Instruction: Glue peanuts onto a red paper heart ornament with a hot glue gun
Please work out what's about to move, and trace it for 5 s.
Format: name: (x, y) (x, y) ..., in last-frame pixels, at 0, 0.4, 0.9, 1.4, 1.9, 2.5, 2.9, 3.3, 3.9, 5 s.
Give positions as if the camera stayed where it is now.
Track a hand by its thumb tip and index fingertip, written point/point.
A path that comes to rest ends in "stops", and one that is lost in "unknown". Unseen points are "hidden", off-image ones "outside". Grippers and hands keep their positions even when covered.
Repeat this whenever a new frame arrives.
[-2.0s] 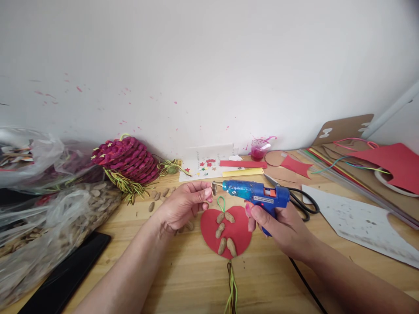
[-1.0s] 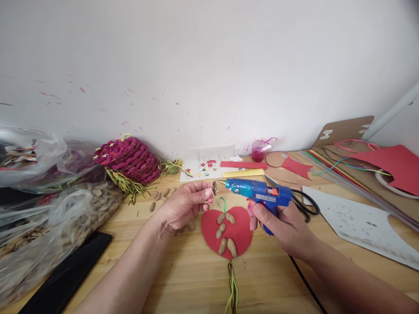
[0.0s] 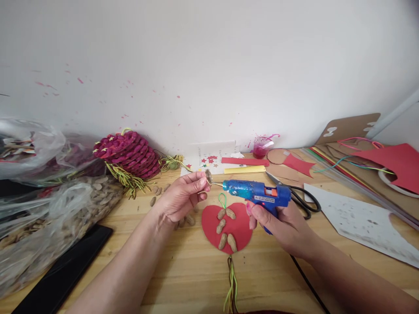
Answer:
blue hot glue gun: (261, 194) (260, 196) (260, 196) (261, 195) (259, 194) (249, 186) (246, 188) stops
peanut shell: (209, 176) (209, 176) (209, 176) (209, 176) (209, 176) (235, 213) (235, 225) stops
left hand: (211, 181)/(206, 182) (212, 181)/(207, 182) (211, 181)/(207, 182) (210, 181)/(206, 182) (212, 182)/(207, 183) (231, 210)/(231, 210) (231, 216)/(233, 226) unknown
right hand: (252, 204)/(254, 222) (248, 205)/(252, 224) (248, 207)/(254, 228) (250, 205)/(255, 228) (248, 204)/(254, 223) (240, 194)/(244, 208) (237, 198)/(246, 210) (237, 199)/(242, 207) (237, 199)/(244, 208) (236, 199)/(247, 211)

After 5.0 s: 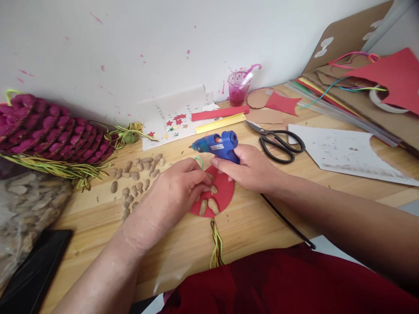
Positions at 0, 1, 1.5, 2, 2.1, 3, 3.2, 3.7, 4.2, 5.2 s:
right hand: (211, 160)/(226, 170) (212, 160)/(227, 170) (212, 160)/(229, 169) (211, 160)/(227, 169) (211, 160)/(226, 170) (210, 160)/(222, 167) (211, 160)/(219, 167) (210, 159)/(217, 167) (210, 160)/(214, 164) (210, 158)/(219, 164)

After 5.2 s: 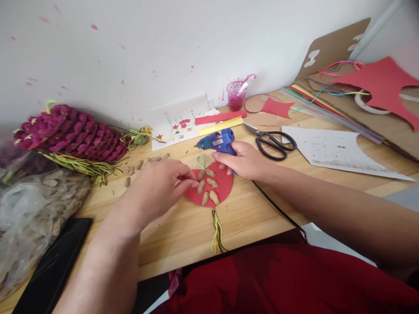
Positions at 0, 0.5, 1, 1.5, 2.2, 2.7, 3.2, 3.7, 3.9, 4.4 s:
blue hot glue gun: (219, 141) (219, 141) (219, 141) (221, 140) (237, 135) stops
peanut shell: (201, 186) (201, 186) (202, 184) (201, 180) (172, 147) (173, 149) stops
left hand: (194, 177)/(194, 183) (189, 191)/(192, 188) (200, 184)/(193, 192) (198, 181)/(194, 188) (172, 138)/(175, 157) (171, 142)/(174, 160) stops
right hand: (211, 155)/(219, 161) (211, 155)/(221, 163) (211, 155)/(221, 163) (212, 154)/(221, 162) (226, 148)/(231, 168) (226, 149)/(236, 175) (225, 151)/(237, 177) stops

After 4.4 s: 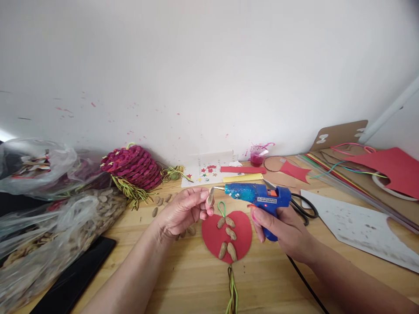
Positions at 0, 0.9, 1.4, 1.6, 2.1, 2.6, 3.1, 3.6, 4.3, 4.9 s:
blue hot glue gun: (261, 197) (259, 195) (258, 193) (256, 195) (257, 201) (256, 203) (256, 205) (254, 198) (247, 190) (242, 194)
peanut shell: (210, 200) (208, 194) (204, 186) (203, 186) (208, 188) (208, 188) (208, 189) (205, 187) (222, 228) (222, 230)
left hand: (210, 193)/(206, 205) (209, 190)/(204, 203) (206, 185)/(200, 196) (206, 184)/(200, 195) (209, 184)/(203, 197) (210, 185)/(205, 195) (208, 184)/(204, 196) (205, 185)/(198, 198) (221, 230)/(214, 235) (219, 231)/(214, 236)
right hand: (252, 209)/(261, 235) (250, 206)/(252, 222) (252, 203)/(244, 215) (252, 205)/(250, 223) (251, 214)/(255, 234) (248, 217)/(255, 232) (247, 218)/(257, 236) (245, 209)/(249, 221) (237, 198)/(247, 209) (233, 204)/(242, 214)

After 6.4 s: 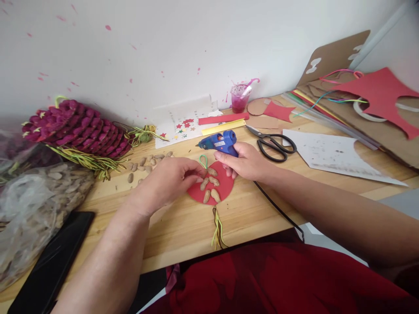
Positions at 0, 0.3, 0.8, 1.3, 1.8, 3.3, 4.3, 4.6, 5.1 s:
blue hot glue gun: (221, 142) (225, 137) (204, 137) (215, 150) (216, 147) (219, 144) stops
left hand: (198, 175)/(205, 179) (212, 166)/(212, 169) (224, 167)/(220, 166) unknown
right hand: (212, 155)/(224, 163) (217, 149)/(224, 155) (219, 173)/(224, 115) (219, 195)/(228, 138) (340, 125)/(339, 123) unknown

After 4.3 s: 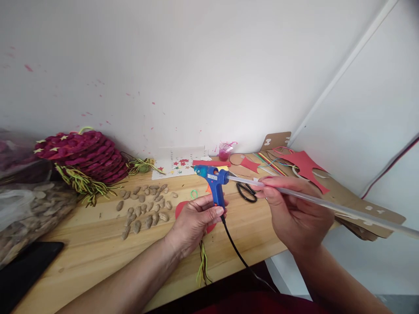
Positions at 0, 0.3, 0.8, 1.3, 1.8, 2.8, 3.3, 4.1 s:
blue hot glue gun: (214, 181) (214, 181) (216, 182) (222, 183) (244, 187) (233, 225) (232, 224) (231, 181)
long translucent glue stick: (321, 202) (319, 201) (317, 212) (296, 221) (311, 227) (302, 246) (299, 239) (277, 198)
left hand: (228, 208)/(224, 198) (230, 210)/(225, 198) (233, 213)/(228, 201) (234, 221)/(218, 205) (196, 204)/(195, 205) (193, 215)/(186, 221) (190, 216)/(189, 219) (202, 220)/(206, 226)
right hand: (264, 188)/(266, 182) (262, 187)/(262, 188) (257, 188)/(258, 191) (229, 202)/(233, 193) (238, 198)/(230, 198) (226, 235)/(229, 239) (225, 233)/(227, 235) (223, 185)/(223, 191)

